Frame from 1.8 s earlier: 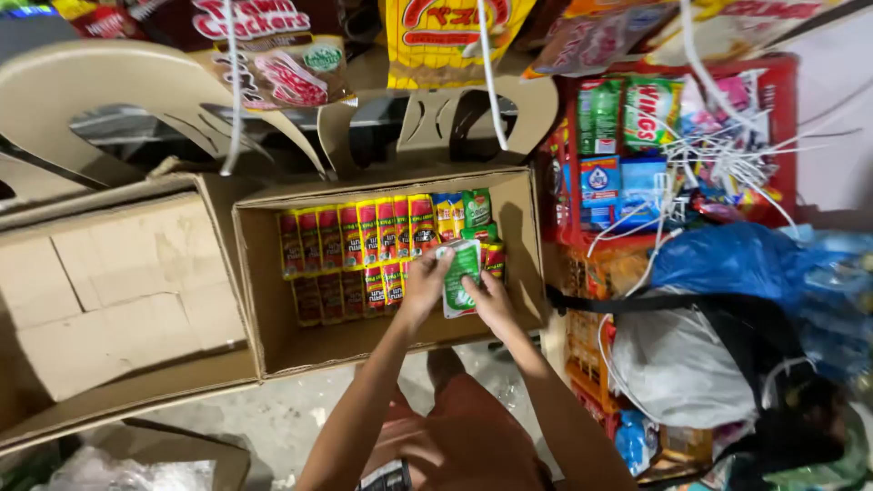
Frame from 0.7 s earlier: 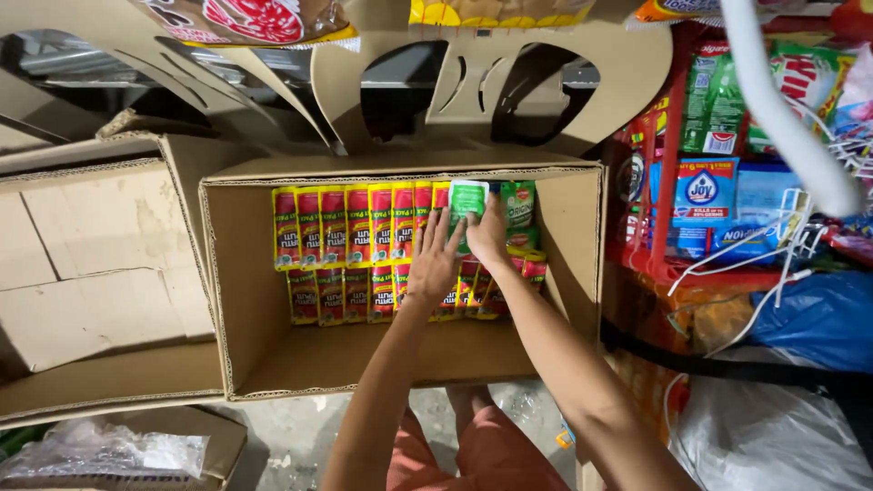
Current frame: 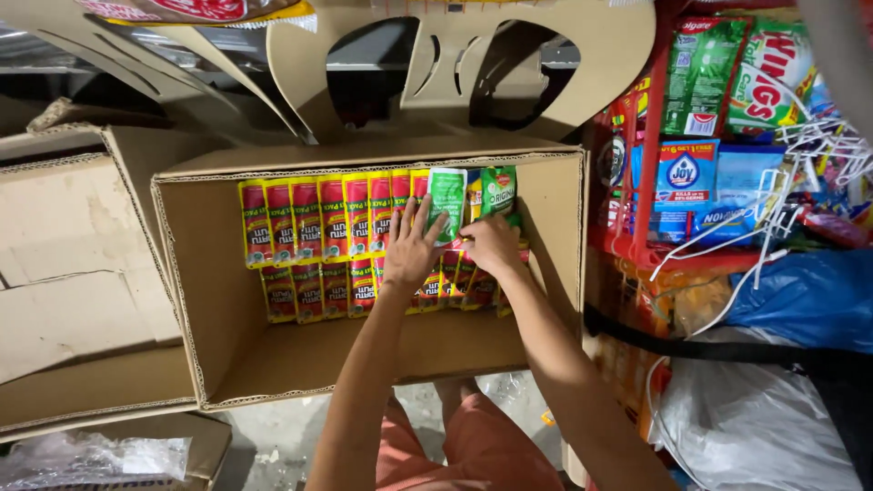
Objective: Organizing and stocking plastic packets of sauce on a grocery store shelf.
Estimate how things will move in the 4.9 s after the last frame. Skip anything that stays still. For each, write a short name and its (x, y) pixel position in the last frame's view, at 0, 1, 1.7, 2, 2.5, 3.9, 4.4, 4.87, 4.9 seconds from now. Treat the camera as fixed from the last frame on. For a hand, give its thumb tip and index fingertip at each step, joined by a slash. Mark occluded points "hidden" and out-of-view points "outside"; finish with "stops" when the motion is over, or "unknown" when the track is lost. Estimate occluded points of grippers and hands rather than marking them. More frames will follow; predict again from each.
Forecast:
left hand: (445, 248)/(445, 212) (445, 245)/(439, 210) (449, 249)/(435, 202) (443, 247)/(434, 202) (448, 252)/(434, 206) (432, 260)/(402, 208) (118, 293)/(144, 247) outside outside
right hand: (462, 244)/(462, 233) (467, 237)/(470, 234) (458, 234)/(465, 233) (459, 239)/(465, 235) (461, 236)/(468, 233) (447, 264)/(443, 218) (216, 265)/(217, 223) outside outside

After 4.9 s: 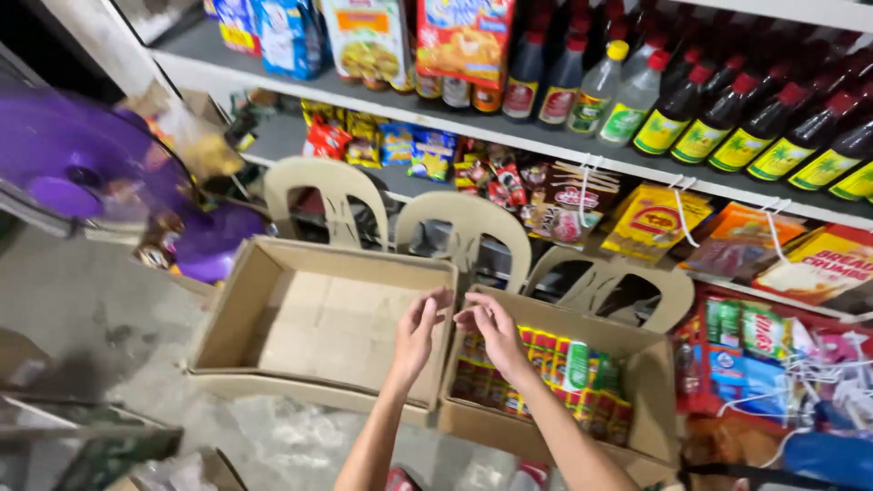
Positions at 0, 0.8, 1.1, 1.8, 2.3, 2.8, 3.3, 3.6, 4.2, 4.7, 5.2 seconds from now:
green and white vinegar pouch: hidden hidden hidden outside outside outside outside outside outside outside (531, 160)
left hand: (430, 300)/(442, 289) (394, 195)/(408, 183) (408, 115)/(421, 99) outside outside outside outside outside outside (501, 59)/outside (541, 115)/(542, 86)
right hand: (478, 306)/(465, 297) (444, 211)/(425, 201) (482, 116)/(460, 104) outside outside outside outside outside outside (521, 60)/(529, 25) (548, 201)/(559, 175)

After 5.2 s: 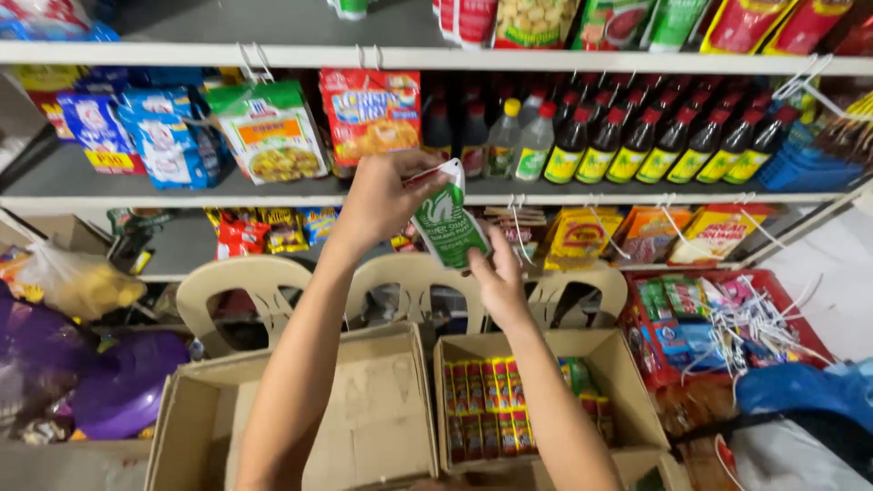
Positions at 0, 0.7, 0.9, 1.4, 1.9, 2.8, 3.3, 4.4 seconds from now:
green and white vinegar pouch: (447, 218) (540, 349) (534, 359) (534, 404) (594, 480) (655, 408) (597, 385) (564, 378)
left hand: (447, 181)/(440, 156) (538, 369)/(541, 361) (533, 383)/(537, 377) (537, 430)/(540, 408) outside/(598, 472) (659, 457)/(652, 444) (589, 416)/(592, 419) (558, 407)/(554, 413)
right hand: (472, 249)/(473, 224) (543, 308)/(544, 297) (536, 317)/(534, 307) (547, 358)/(537, 362) (614, 435)/(594, 434) (669, 385)/(652, 382) (603, 375)/(596, 372) (558, 393)/(572, 371)

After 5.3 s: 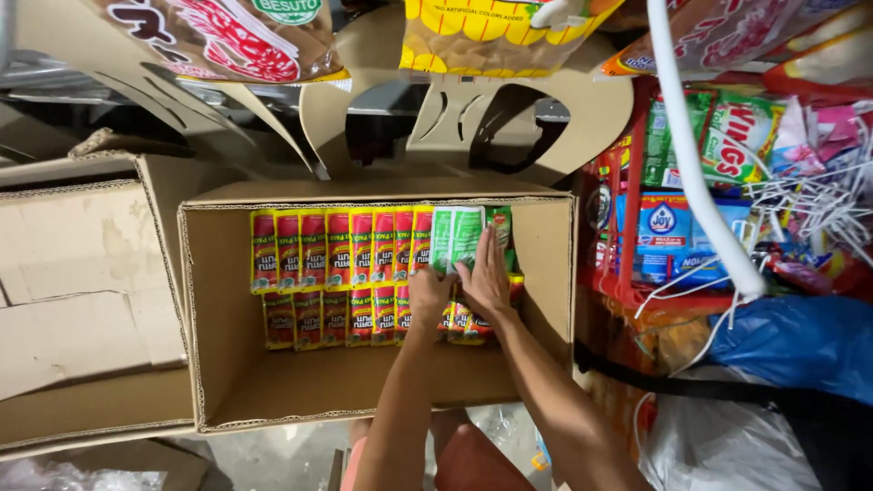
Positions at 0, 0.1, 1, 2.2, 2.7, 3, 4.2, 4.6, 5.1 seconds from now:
green and white vinegar pouch: (467, 237) (465, 238) (488, 231) stops
left hand: (457, 271)/(446, 278) (455, 274)/(446, 281) (308, 343)/(339, 322) unknown
right hand: (457, 261)/(491, 225) (461, 262)/(491, 228) (382, 357)/(381, 297) unknown

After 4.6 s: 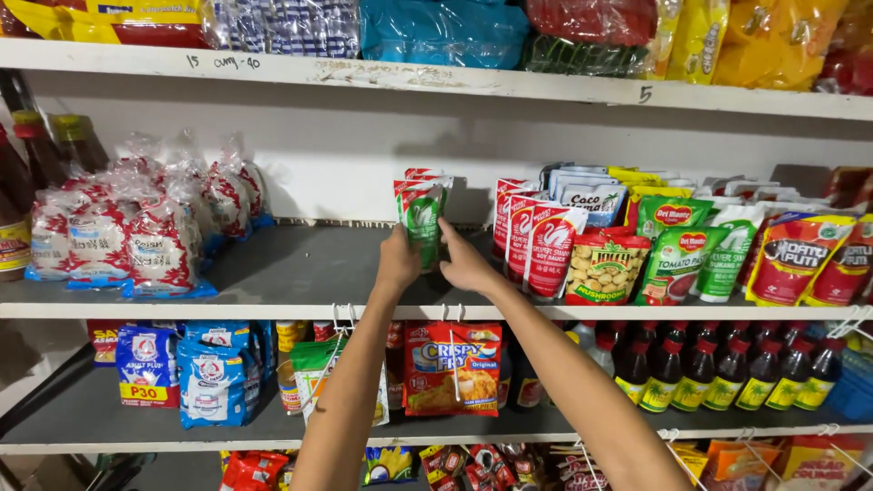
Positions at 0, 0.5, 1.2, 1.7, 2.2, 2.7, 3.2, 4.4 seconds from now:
green and white vinegar pouch: (424, 226) (426, 225) (642, 418) outside outside outside outside outside
left hand: (417, 243)/(407, 231) (419, 250)/(396, 218) (611, 432)/(597, 388) outside/(589, 488) outside outside outside outside
right hand: (440, 266)/(442, 216) (442, 276)/(452, 223) (623, 471)/(649, 394) outside outside outside outside outside

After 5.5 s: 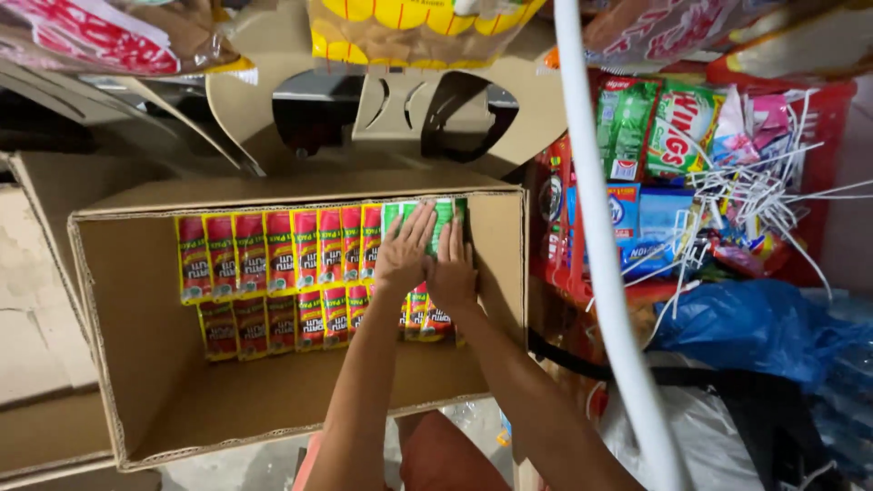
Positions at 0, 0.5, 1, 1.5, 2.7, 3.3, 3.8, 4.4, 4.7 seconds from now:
green and white vinegar pouch: (442, 226) (440, 229) (446, 249) (446, 249) (446, 249) (446, 249) (446, 249) hidden hidden
left hand: (430, 254)/(434, 208) (431, 257)/(435, 209) (413, 328)/(390, 281) (198, 390)/(194, 330) unknown
right hand: (427, 256)/(450, 222) (427, 260)/(449, 222) (416, 326)/(424, 290) (262, 364)/(274, 292) unknown

